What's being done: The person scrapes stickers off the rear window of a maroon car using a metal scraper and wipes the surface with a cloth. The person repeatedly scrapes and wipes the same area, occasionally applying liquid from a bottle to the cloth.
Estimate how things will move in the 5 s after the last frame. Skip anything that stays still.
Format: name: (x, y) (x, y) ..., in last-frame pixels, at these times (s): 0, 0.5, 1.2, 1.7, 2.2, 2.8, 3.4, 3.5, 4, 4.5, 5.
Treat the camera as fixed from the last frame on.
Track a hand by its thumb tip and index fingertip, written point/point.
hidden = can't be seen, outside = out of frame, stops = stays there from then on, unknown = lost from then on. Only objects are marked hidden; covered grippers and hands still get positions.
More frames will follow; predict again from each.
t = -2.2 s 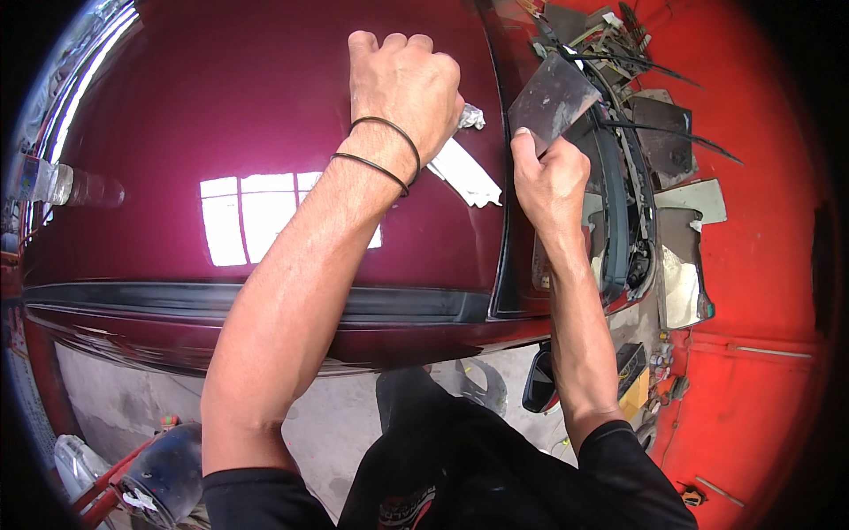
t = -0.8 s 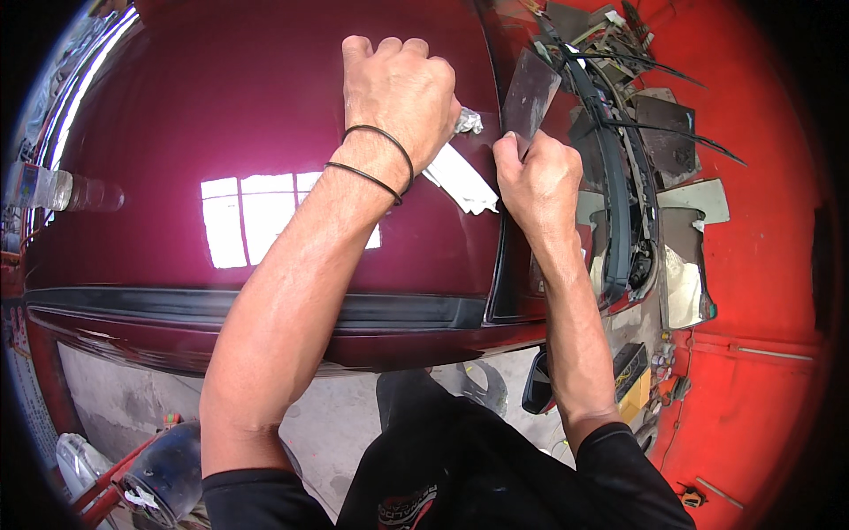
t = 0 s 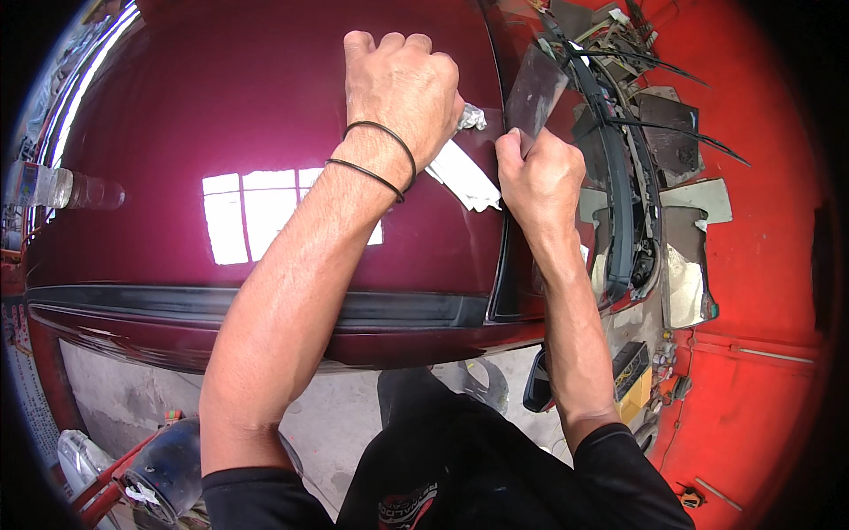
square metal scraper: (536, 94) (511, 81) (534, 98) (528, 95) (553, 94) (540, 78) (544, 85) (533, 74) (538, 77) stops
left hand: (442, 92)/(427, 80) (447, 93)/(430, 85) (444, 98)/(428, 85) (444, 100)/(427, 90) (442, 95)/(424, 86) (434, 97)/(416, 94) (440, 99)/(421, 91) (440, 100)/(417, 87) (442, 102)/(421, 90) stops
right hand: (514, 135)/(518, 138) (503, 126)/(512, 115) (518, 139)/(525, 147) (516, 137)/(522, 146) (530, 125)/(539, 155) (529, 99)/(533, 120) (537, 101)/(534, 119) (528, 107)/(538, 124) (528, 111)/(537, 127) (526, 107)/(540, 129) (531, 102)/(537, 128)

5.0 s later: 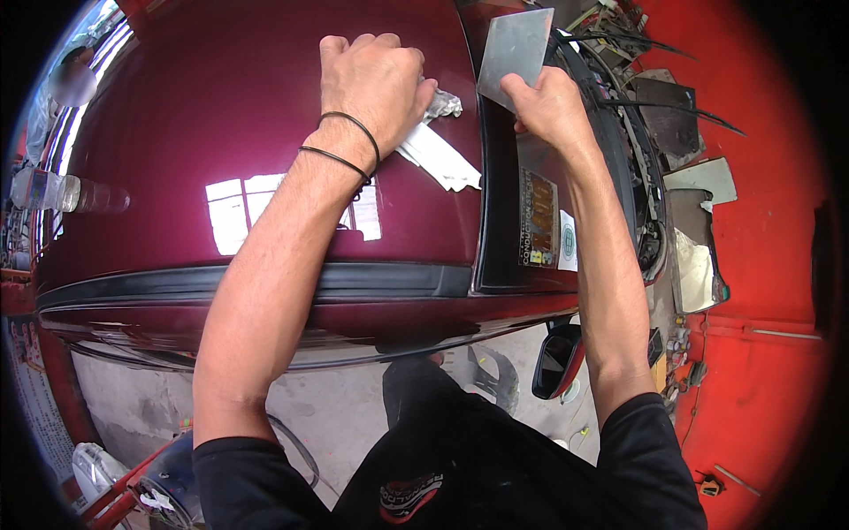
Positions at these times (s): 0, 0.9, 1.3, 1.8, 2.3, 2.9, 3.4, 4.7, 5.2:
square metal scraper: (515, 56) (660, 268) (630, 330) (566, 106) (519, 97) (500, 82) (589, 190) (594, 366) (610, 352)
white cloth: (434, 146) (397, 198) (371, 131) (422, 140) (445, 129) (433, 149) (460, 148) (435, 124) (435, 124)
left hand: (426, 84)/(403, 75) (443, 149)/(453, 132) (436, 83)/(444, 77) (456, 131)/(473, 88) (461, 128)/(460, 103) (448, 124)/(449, 106) (494, 151)/(497, 105) outside outside
right hand: (506, 80)/(517, 106) (639, 282)/(633, 280) (610, 347)/(603, 347) (539, 127)/(526, 149) (495, 126)/(496, 134) (481, 117)/(487, 131) (556, 196)/(543, 201) (569, 373)/(563, 371) (584, 368)/(575, 373)

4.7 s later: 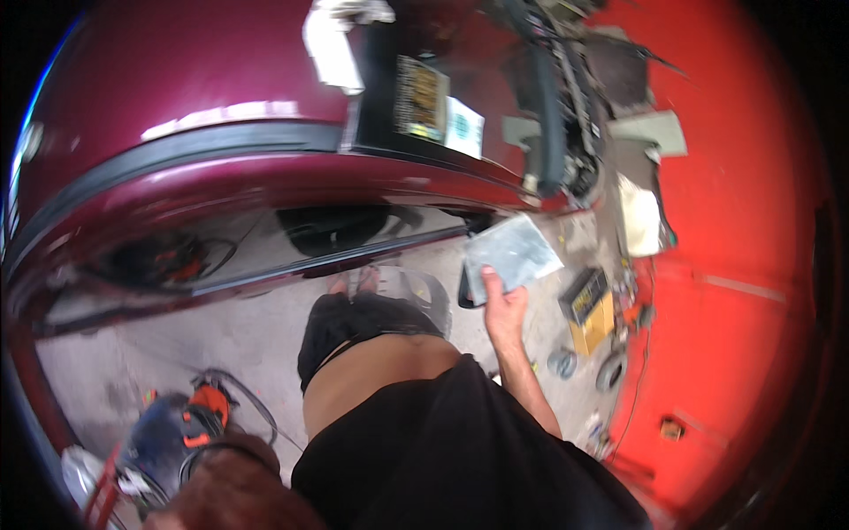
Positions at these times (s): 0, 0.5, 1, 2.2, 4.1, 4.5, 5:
square metal scraper: (511, 258) (525, 243) (500, 197) (470, 115) outside (436, 11) (435, 25)
white cloth: (334, 36) (334, 36) (334, 36) (366, 70) (350, 54) (358, 68) (358, 72)
left hand: (330, 518)/(348, 511) (526, 529)/(550, 513) (381, 423)/(406, 392) (386, 28)/(380, 11) (357, 7)/(354, 5) (362, 18)/(358, 13) (363, 24)/(364, 16)
right hand: (483, 266)/(478, 265) (499, 259)/(491, 268) (477, 210)/(474, 211) (452, 116)/(443, 126) (417, 5)/(412, 13) (408, 21)/(402, 27) (402, 33)/(399, 31)

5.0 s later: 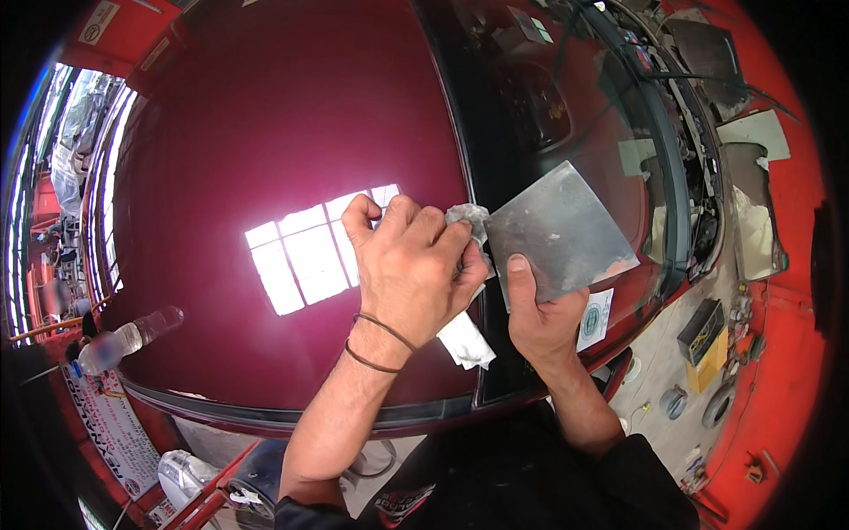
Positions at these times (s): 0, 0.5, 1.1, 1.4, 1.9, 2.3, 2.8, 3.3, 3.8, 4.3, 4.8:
square metal scraper: (560, 235) (515, 218) (502, 190) (513, 214) (531, 241) (499, 197) (618, 284) (616, 328) (614, 337) (616, 326) (624, 300)
white cloth: (467, 298) (454, 329) (449, 339) (452, 353) (462, 332) (455, 342) (472, 316) (475, 278) (434, 156) (421, 121) (479, 358)
left hand: (461, 249)/(460, 237) (454, 231)/(448, 230) (458, 231)/(454, 234) (475, 252)/(461, 257) (458, 241)/(451, 246) (460, 243)/(456, 240) (480, 248)/(482, 229) (465, 259)/(458, 205) (459, 115)/(421, 59) (448, 91)/(409, 42) (483, 328)/(464, 275)
right hand: (517, 259)/(513, 250) (489, 261)/(494, 238) (486, 232)/(492, 224) (487, 253)/(497, 245) (496, 274)/(502, 259) (482, 239)/(492, 223) (586, 291)/(584, 276) (596, 330)/(597, 316) (593, 335)/(599, 319) (596, 326)/(596, 313) (606, 303)/(589, 299)

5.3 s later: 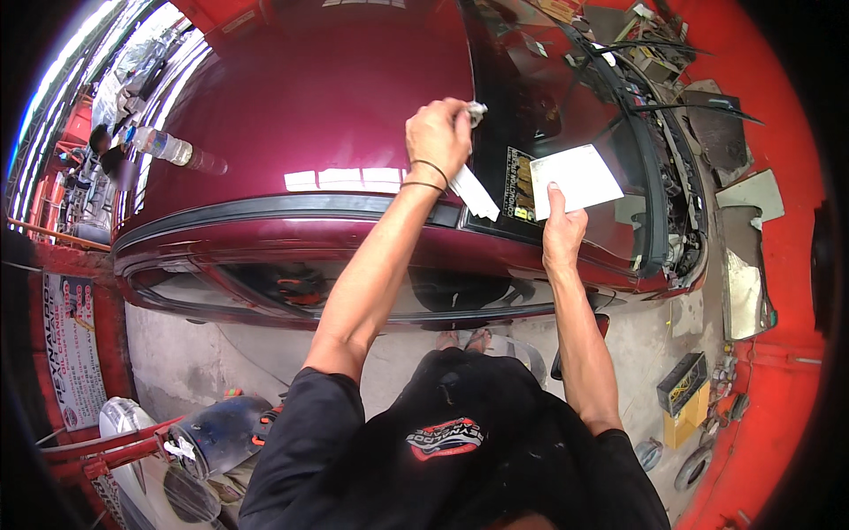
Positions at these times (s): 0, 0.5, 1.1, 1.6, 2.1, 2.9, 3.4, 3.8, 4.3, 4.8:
square metal scraper: (574, 180) (555, 166) (535, 120) (518, 94) (537, 122) (519, 279) (471, 372) (341, 377) (329, 444) (485, 512)
white cloth: (470, 172) (459, 152) (454, 164) (463, 167) (464, 159) (484, 282) (432, 366) (321, 393) (317, 443) (448, 498)
clear plastic bottle with blue cap: (159, 144) (159, 144) (159, 144) (159, 144) (159, 144) (159, 144) (159, 144) (159, 144) (159, 144) (193, 99)
left hand: (464, 112)/(463, 109) (447, 99)/(453, 88) (461, 106)/(457, 99) (464, 109)/(458, 106) (463, 98)/(466, 89) (477, 288)/(487, 248) (423, 358)/(422, 336) (327, 406)/(326, 385) (314, 456)/(308, 435) (429, 503)/(432, 490)
right hand: (554, 185)/(548, 183) (533, 167)/(526, 171) (515, 121)/(509, 136) (501, 107)/(504, 129) (519, 131)/(515, 138) (535, 281)/(527, 266) (422, 331)/(428, 336) (313, 345)/(304, 329) (296, 454)/(263, 439) (165, 111)/(179, 73)

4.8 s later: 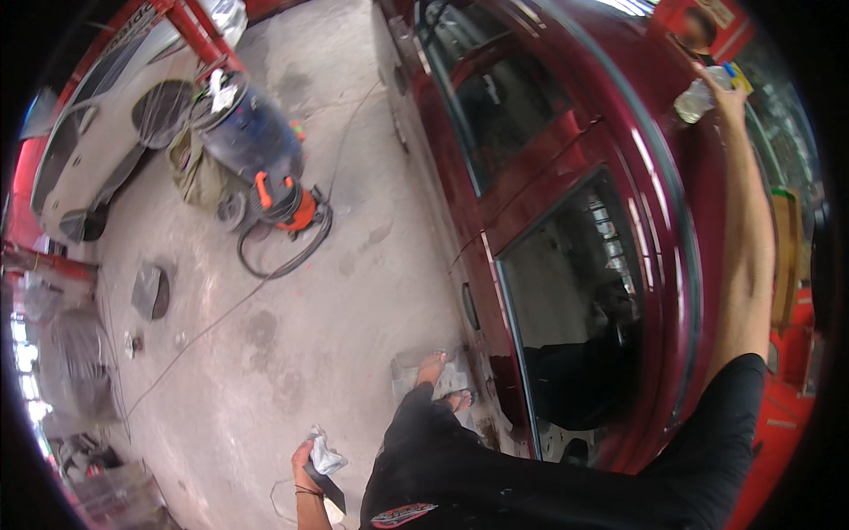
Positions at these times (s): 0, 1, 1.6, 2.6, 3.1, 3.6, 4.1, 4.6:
square metal scraper: (329, 498) (473, 443) (544, 482) (539, 482) (532, 478) (490, 473) (562, 503) (579, 513)
white cloth: (324, 454) (497, 435) (577, 490) (551, 497) (538, 481) (507, 462) (583, 492) (624, 496)
clear plastic bottle with blue cap: (703, 93) (585, 508) (589, 528) outside outside (592, 515) outside outside
left hand: (309, 437)/(322, 431) (497, 433)/(496, 430) (596, 493)/(584, 499) (573, 499)/(563, 505) (553, 474)/(541, 477) (519, 452)/(514, 453) (601, 480)/(591, 488) (646, 481)/(643, 481)
right hand: (703, 70)/(725, 79) (539, 508)/(587, 482) (558, 521)/(597, 516) (538, 525)/(571, 525) outside (578, 523)/(601, 518) (539, 507)/(551, 503) (555, 511)/(585, 499)

